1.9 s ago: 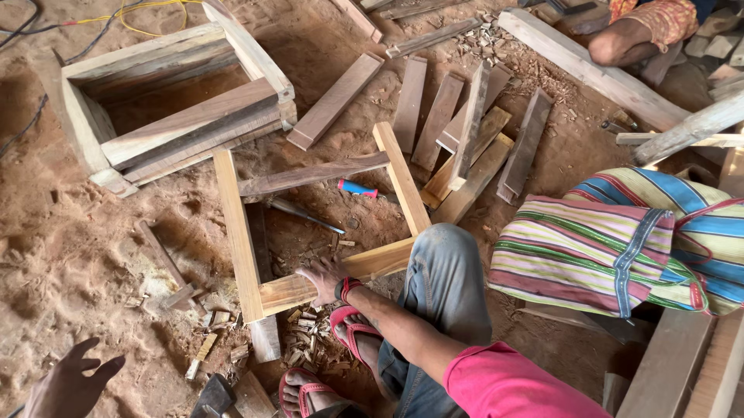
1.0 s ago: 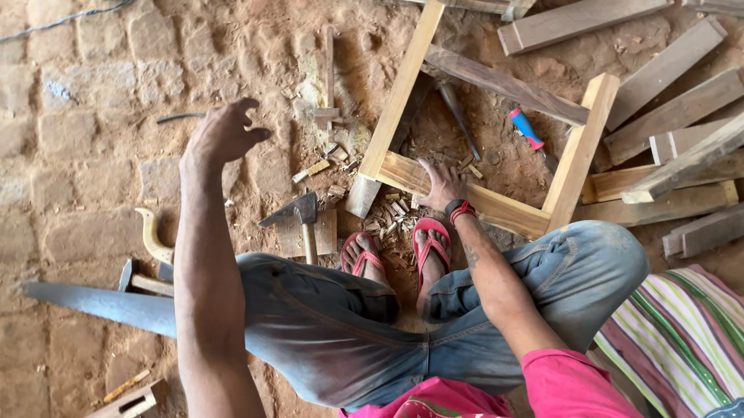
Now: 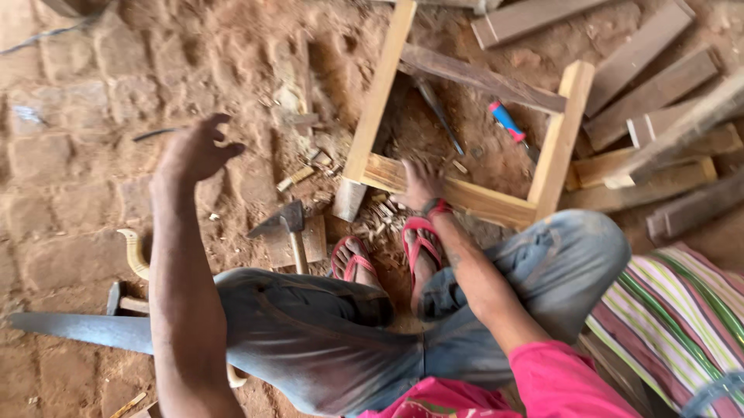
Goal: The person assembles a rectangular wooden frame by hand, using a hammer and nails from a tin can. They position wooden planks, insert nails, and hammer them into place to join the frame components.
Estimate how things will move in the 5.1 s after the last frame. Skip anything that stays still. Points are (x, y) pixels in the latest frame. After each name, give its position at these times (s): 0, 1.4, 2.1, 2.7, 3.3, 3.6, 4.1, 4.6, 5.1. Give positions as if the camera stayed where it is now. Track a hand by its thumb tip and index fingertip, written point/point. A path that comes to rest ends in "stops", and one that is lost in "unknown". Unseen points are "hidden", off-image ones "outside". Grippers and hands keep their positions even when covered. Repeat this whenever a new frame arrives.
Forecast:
rectangular wooden frame: (467, 137) (465, 142) (464, 144) (451, 136) stops
adze with wooden handle: (295, 240) (287, 152) (275, 174) (303, 283) stops
hammer with dark handle: (133, 304) (133, 304) (133, 304) (133, 304) (133, 304) (133, 304) (133, 304) (133, 304) (157, 323)
yellow tin can of nails: hidden hidden hidden (722, 158) (693, 178) (681, 189) (632, 84) (316, 117) (243, 145)
left hand: (245, 148)/(230, 119) (350, 147)/(344, 140) (323, 171)/(329, 169) (281, 241)/(283, 236) (283, 363)/(280, 356) (317, 362)/(314, 355) (361, 318)/(360, 310) (379, 331)/(378, 320) (256, 310)/(222, 326)
right hand: (384, 199)/(399, 150) (423, 162)/(432, 182) (424, 166)/(432, 188) (623, 77)/(627, 86) (717, 182)/(720, 187) (718, 181)/(712, 177) (647, 98)/(642, 90) (339, 114)/(339, 109) (271, 149)/(266, 150)

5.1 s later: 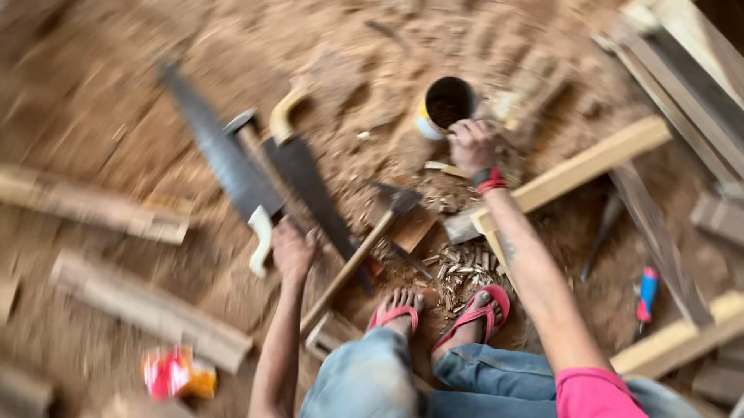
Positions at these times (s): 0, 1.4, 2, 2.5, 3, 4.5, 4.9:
rectangular wooden frame: (599, 253) (599, 253) (612, 270) (612, 273) (611, 275) (615, 277) (606, 274)
hammer with dark handle: (273, 180) (401, 174) (469, 240) (471, 239) (492, 229) (598, 134) (564, 194)
left hand: (318, 228)/(285, 215) (356, 236)/(356, 230) (419, 247)/(421, 240) (421, 247)/(420, 243) (426, 228)/(422, 225) (554, 138)/(540, 138) (470, 197)/(463, 196)
right hand: (457, 130)/(453, 126) (531, 183)/(535, 182) (525, 220)/(515, 239) (524, 221)/(516, 238) (527, 248)/(529, 249) (536, 255)/(550, 250) (524, 253)/(539, 250)

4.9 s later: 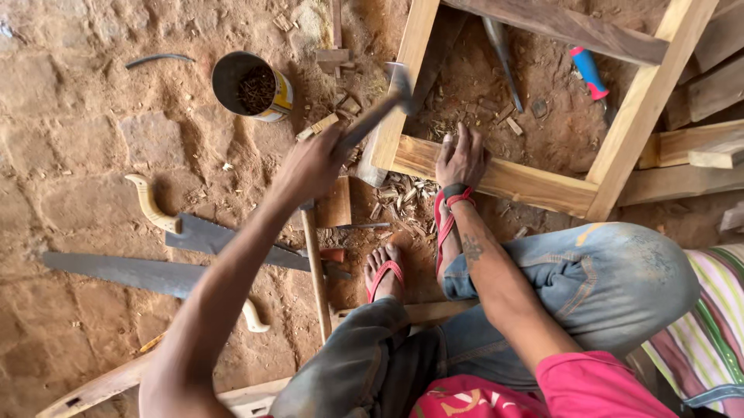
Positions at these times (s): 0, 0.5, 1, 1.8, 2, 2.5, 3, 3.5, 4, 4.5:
hammer with dark handle: (355, 134) (342, 223) (344, 220) (338, 209) (356, 211) (358, 205) (359, 203) (357, 200) (295, 268) (253, 259)
left hand: (344, 147)/(343, 147) (350, 213)/(346, 210) (349, 215)/(349, 210) (345, 226)/(329, 200) (364, 232)/(350, 209) (361, 220)/(352, 211) (358, 220)/(350, 213) (352, 227)/(343, 219) (336, 228)/(330, 220) (304, 238)/(296, 234)
right hand: (449, 134)/(461, 119) (452, 133)/(468, 116) (468, 125)/(468, 110) (399, 127)/(399, 121) (396, 127)/(397, 119) (393, 128)/(394, 123) (427, 136)/(431, 142) stops

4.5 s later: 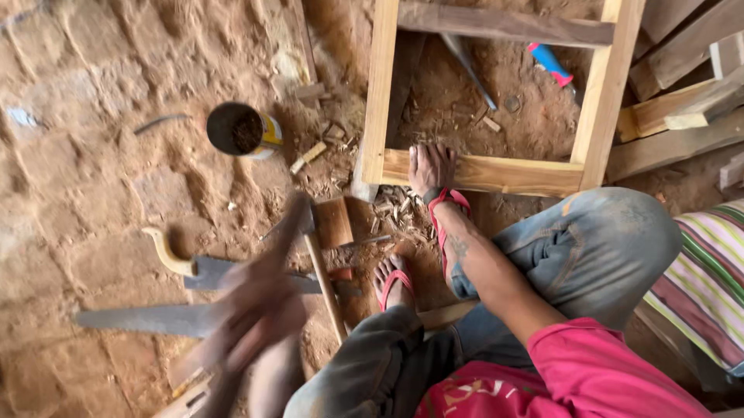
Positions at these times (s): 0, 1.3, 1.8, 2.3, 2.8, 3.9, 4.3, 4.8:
rectangular wooden frame: (495, 95) (494, 97) (494, 96) (494, 96) (489, 98) (485, 83) stops
hammer with dark handle: (262, 284) (358, 224) (359, 222) (359, 220) (323, 247) (364, 245) (363, 243) (358, 246)
left hand: (306, 258)/(300, 256) (361, 243)/(353, 237) (359, 243)/(353, 244) (364, 240)/(357, 240) (337, 253)/(341, 257) (379, 255)/(382, 260) (377, 259)/(381, 262) (372, 261)/(376, 264)
right hand: (412, 147)/(417, 152) (411, 144)/(416, 149) (411, 141)/(417, 147) (410, 143)/(415, 150) (414, 144)/(435, 159) (251, 131)/(253, 128) (256, 131)/(258, 125) (219, 132)/(213, 131)

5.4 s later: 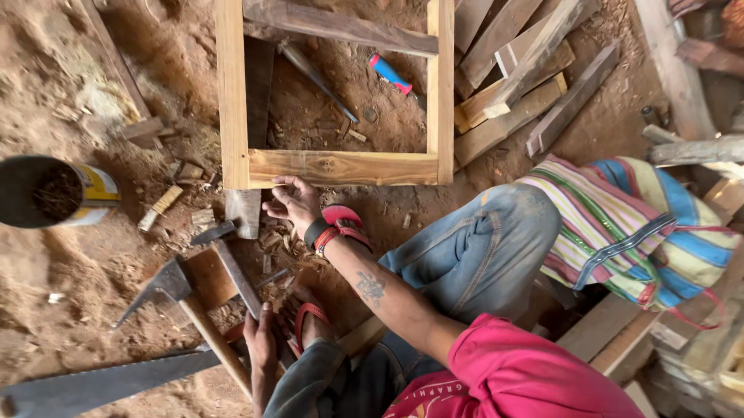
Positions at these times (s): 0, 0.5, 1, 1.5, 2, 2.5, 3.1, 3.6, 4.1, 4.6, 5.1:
rectangular wooden frame: (339, 95) (339, 95) (339, 95) (344, 92) (352, 30) (367, 35) (376, 70) (361, 110) stops
left hand: (266, 305)/(269, 308) (271, 304)/(274, 304) (248, 277)/(237, 272) (262, 136)/(207, 106) (213, 90)/(155, 35) (251, 106)/(204, 79) (255, 132)/(214, 111) (269, 147)/(223, 104) (277, 143)/(224, 106) (260, 283)/(228, 272) (255, 289)/(254, 284)
right hand: (267, 186)/(268, 177) (264, 152)/(264, 143) (367, 59)/(369, 59) (418, 111)/(442, 104) (480, 76)/(496, 72) (548, 85)/(580, 71) (488, 91)/(512, 84) (437, 130)/(463, 131) (440, 132)/(470, 126) (336, 150)/(328, 152) (262, 167)/(258, 157)

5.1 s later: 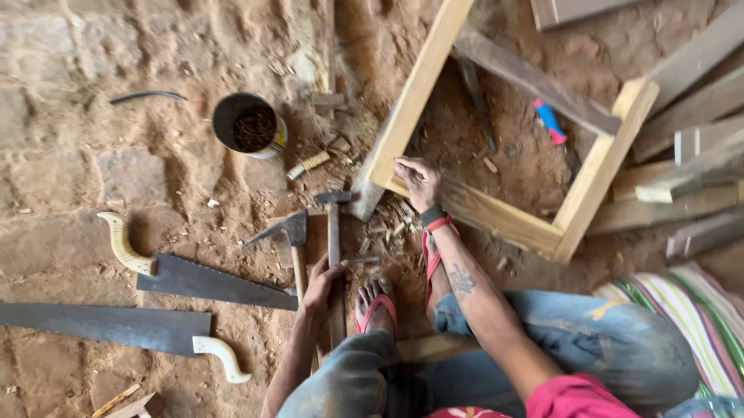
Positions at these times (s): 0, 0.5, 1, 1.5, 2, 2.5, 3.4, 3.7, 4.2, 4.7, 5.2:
hammer with dark handle: (335, 258) (337, 252) (361, 224) (356, 224) (362, 217) (356, 201) (352, 222) (290, 312) (285, 303) (317, 277) (343, 229)
left hand: (344, 262)/(344, 257) (348, 271)/(343, 268) (357, 250)/(345, 227) (350, 245)/(337, 237) (353, 242)/(342, 236) (343, 228)/(333, 230) (338, 239)/(324, 241) (326, 248)/(322, 239) (330, 242)/(320, 239) (334, 232)/(322, 228) (331, 245)/(321, 248)
right hand: (396, 162)/(396, 152) (392, 165)/(394, 156) (389, 167)/(396, 149) (385, 170)/(395, 145) (416, 163)/(418, 182) (413, 159)/(415, 182) (412, 154)/(415, 180) (410, 157)/(414, 180) (412, 155)/(414, 180) stops

